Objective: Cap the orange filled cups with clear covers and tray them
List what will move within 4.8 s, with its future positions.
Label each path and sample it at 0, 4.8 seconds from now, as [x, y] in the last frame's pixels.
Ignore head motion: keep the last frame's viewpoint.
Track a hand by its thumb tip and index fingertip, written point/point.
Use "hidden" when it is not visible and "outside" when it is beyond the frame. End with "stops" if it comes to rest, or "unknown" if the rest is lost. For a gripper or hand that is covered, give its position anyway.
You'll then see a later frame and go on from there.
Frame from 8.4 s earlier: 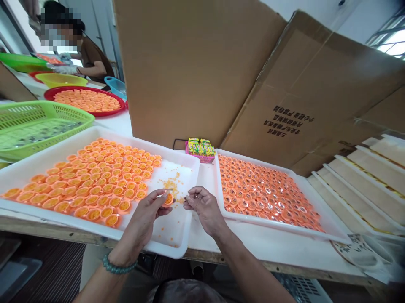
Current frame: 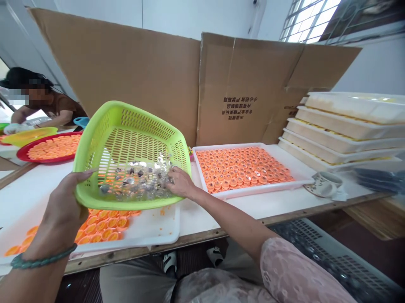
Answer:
green plastic basket: [133, 158] [165, 141]
pile of clear covers: [139, 181] [196, 216]
right hand: [165, 183]/[167, 181] [186, 179]/[186, 184]

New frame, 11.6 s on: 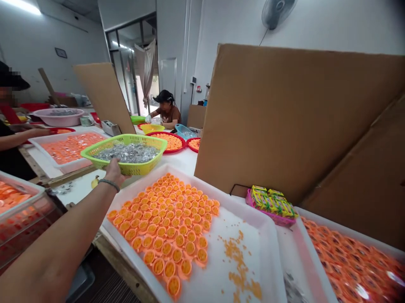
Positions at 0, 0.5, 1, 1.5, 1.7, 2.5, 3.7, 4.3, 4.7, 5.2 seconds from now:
orange filled cup: hidden hidden hidden [206, 258] [208, 263] [250, 289] outside outside outside outside

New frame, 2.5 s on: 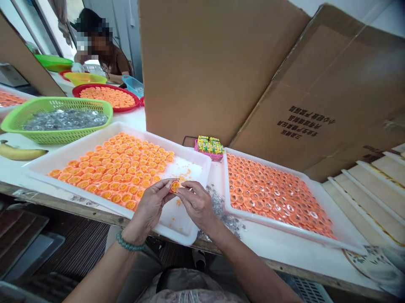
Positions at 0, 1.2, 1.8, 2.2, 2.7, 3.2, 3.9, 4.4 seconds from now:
orange filled cup: [175, 186] [186, 196] [183, 196] [186, 197] [188, 200] [188, 196] stops
clear plastic cover: hidden hidden hidden [213, 210] [196, 196] [197, 195] [191, 194] [190, 195]
left hand: [174, 184]/[176, 181] [189, 190]/[187, 191] [189, 189]/[186, 191] [191, 191]/[188, 192] [195, 197]/[193, 198] [190, 191]/[189, 190] [196, 197]/[197, 188] [198, 199]/[199, 189]
right hand: [181, 195]/[175, 191] [211, 217]/[210, 220] [210, 223]/[207, 216] [212, 215]/[213, 205] [198, 200]/[196, 195] [201, 199]/[200, 194] [194, 193]/[192, 191] [193, 193]/[191, 192]

